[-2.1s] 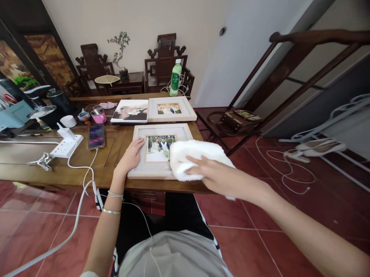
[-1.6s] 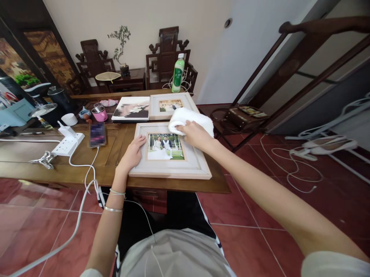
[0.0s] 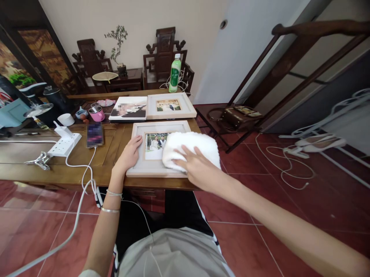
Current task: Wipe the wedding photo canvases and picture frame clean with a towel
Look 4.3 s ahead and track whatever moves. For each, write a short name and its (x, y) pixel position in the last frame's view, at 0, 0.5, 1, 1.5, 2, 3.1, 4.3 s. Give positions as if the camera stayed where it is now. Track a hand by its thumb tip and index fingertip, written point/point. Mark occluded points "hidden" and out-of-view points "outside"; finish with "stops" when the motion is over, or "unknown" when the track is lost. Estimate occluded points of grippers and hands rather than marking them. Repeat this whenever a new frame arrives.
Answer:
white folded towel: (191, 151) (187, 131) (183, 156) (185, 122) (183, 161) (186, 111) (174, 125)
right hand: (193, 169)/(172, 160) (183, 146)/(170, 141) (187, 175)/(165, 168) (181, 137)/(169, 131) (188, 179)/(164, 173) (187, 128)/(167, 125) (177, 139)/(159, 134)

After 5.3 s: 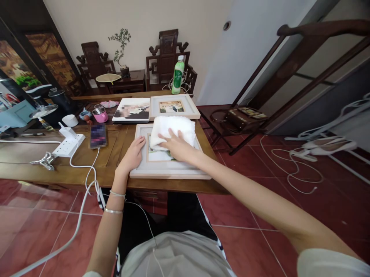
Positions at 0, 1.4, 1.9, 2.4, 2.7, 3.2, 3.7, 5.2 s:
white folded towel: (173, 132) (191, 157) (178, 159) (172, 160) (193, 161) (199, 133) (157, 125) (201, 133)
right hand: (176, 149)/(156, 146) (192, 175)/(169, 172) (183, 179)/(159, 175) (176, 179)/(155, 177) (199, 185)/(173, 180) (206, 146)/(188, 141) (155, 135)/(145, 135) (201, 146)/(184, 144)

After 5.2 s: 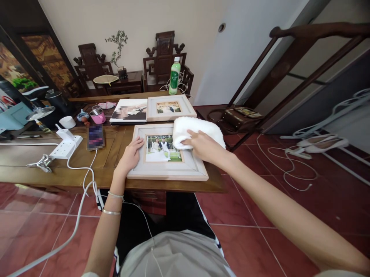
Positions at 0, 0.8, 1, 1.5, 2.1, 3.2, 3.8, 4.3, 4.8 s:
white folded towel: (197, 133) (188, 130) (182, 126) (190, 165) (186, 135) (187, 158) (165, 126) (165, 158) (159, 132)
left hand: (136, 151)/(147, 142) (136, 151)/(147, 142) (136, 151)/(147, 142) (137, 151)/(147, 142) (136, 151)/(147, 142) (137, 150)/(145, 140) (139, 149)/(146, 141) (140, 148)/(146, 140) (141, 144)/(140, 131)
right hand: (197, 146)/(181, 144) (189, 143)/(173, 137) (181, 139)/(168, 135) (198, 183)/(172, 178) (182, 150)/(168, 145) (188, 174)/(165, 173) (164, 142)/(150, 139) (170, 176)/(148, 174) (153, 149)/(141, 148)

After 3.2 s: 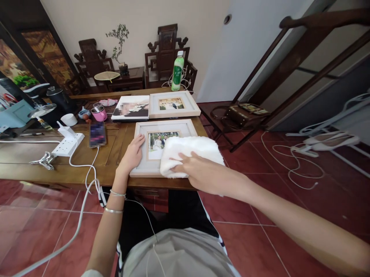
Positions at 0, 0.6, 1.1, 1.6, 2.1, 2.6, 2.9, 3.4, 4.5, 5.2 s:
white folded towel: (191, 156) (168, 123) (168, 156) (162, 129) (161, 141) (178, 156) (162, 166) (208, 162) (201, 136) (201, 142)
left hand: (139, 148)/(147, 138) (141, 146)/(148, 138) (142, 145)/(148, 138) (143, 141)/(142, 128) (142, 141)/(143, 131) (144, 145)/(146, 136) (140, 146)/(147, 138) stops
right hand: (192, 173)/(168, 171) (167, 139)/(152, 137) (173, 174)/(150, 172) (155, 147)/(143, 146) (160, 156)/(144, 156) (177, 173)/(158, 174) (153, 185)/(143, 183) (212, 184)/(186, 183) (213, 153)/(193, 156) (215, 161)/(193, 161)

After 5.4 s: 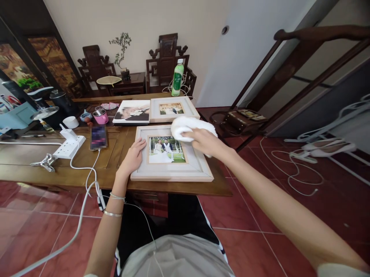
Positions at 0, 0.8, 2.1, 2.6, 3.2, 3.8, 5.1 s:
white folded towel: (193, 129) (197, 124) (200, 158) (187, 126) (184, 160) (188, 147) (174, 142)
right hand: (196, 141)/(179, 136) (198, 133)/(184, 135) (200, 173)/(178, 174) (185, 142)/(171, 136) (191, 176)/(168, 174) (185, 162)/(169, 158) (174, 156)/(157, 150)

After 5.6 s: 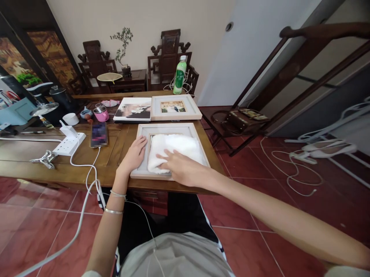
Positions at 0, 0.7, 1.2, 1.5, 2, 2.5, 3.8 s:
white folded towel: (174, 152) (165, 129) (191, 154) (184, 158) (207, 161) (176, 161) (221, 158)
left hand: (145, 147)/(149, 141) (147, 144)/(146, 131) (147, 147)/(147, 138) stops
right hand: (174, 168)/(156, 168) (160, 144)/(147, 141) (194, 171)/(175, 176) (186, 175)/(165, 178) (215, 181)/(189, 183) (183, 182)/(160, 182) (222, 177)/(200, 177)

